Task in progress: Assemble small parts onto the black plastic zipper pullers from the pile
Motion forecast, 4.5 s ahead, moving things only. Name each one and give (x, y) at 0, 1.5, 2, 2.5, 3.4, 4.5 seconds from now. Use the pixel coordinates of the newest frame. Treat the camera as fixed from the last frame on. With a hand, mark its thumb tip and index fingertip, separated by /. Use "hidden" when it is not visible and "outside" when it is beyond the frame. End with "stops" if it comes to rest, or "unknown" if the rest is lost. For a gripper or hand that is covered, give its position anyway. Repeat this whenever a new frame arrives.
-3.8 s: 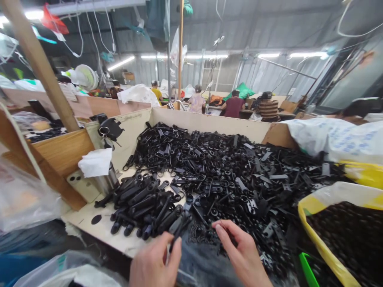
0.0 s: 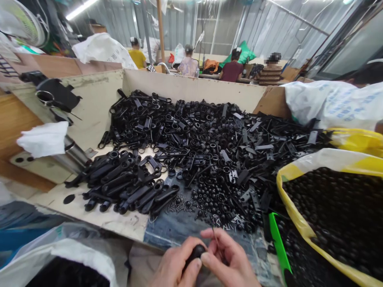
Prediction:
black plastic zipper puller: (194, 257) (183, 252) (188, 216) (166, 229) (177, 237) (190, 244)
thin metal pin tool: (214, 234) (199, 253) hidden hidden (208, 228) hidden
left hand: (201, 261)/(208, 254) (188, 256)/(194, 245) (183, 219)/(189, 216) (181, 223)/(179, 233) (191, 237)/(190, 247) (197, 245)/(200, 244)
right hand: (205, 255)/(200, 236) (203, 255)/(194, 234) (201, 215)/(197, 220) (194, 219)/(192, 224) (193, 238)/(193, 241) (203, 243)/(199, 243)

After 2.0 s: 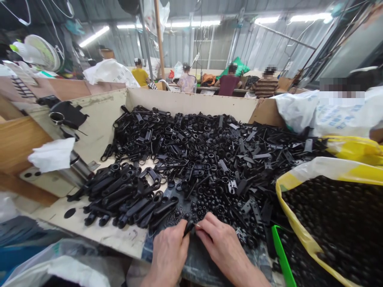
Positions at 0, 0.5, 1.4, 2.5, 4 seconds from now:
black plastic zipper puller: (188, 230) (164, 243) (175, 252) (189, 259) (186, 248)
thin metal pin tool: hidden hidden (207, 242) hidden (194, 254)
left hand: (182, 232)/(189, 230) (179, 236)/(178, 248) (188, 251)/(189, 263) (196, 261)/(200, 260) (189, 250)/(190, 244)
right hand: (200, 228)/(197, 233) (193, 232)/(192, 238) (192, 253)/(191, 256) (202, 259)/(198, 258) (201, 261)/(192, 257)

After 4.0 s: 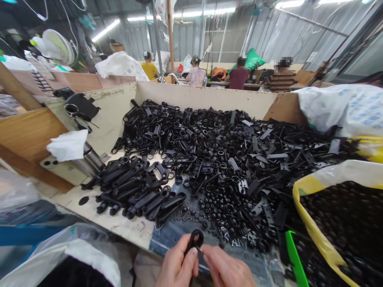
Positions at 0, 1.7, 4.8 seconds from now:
black plastic zipper puller: (193, 243) (195, 240) (205, 253)
thin metal pin tool: (200, 250) (252, 205) (216, 243)
left hand: (196, 247)/(197, 239) (208, 240)/(201, 221) unknown
right hand: (209, 259)/(198, 253) (261, 215)/(257, 220) (200, 257)/(204, 262)

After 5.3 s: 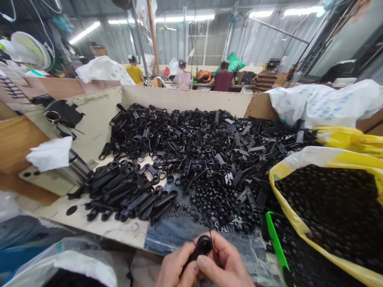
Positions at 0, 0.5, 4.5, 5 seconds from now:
thin metal pin tool: (212, 243) (208, 234) hidden hidden
right hand: (199, 256)/(194, 252) (195, 254)/(195, 251) (180, 233)/(172, 231) (190, 236)/(175, 224)

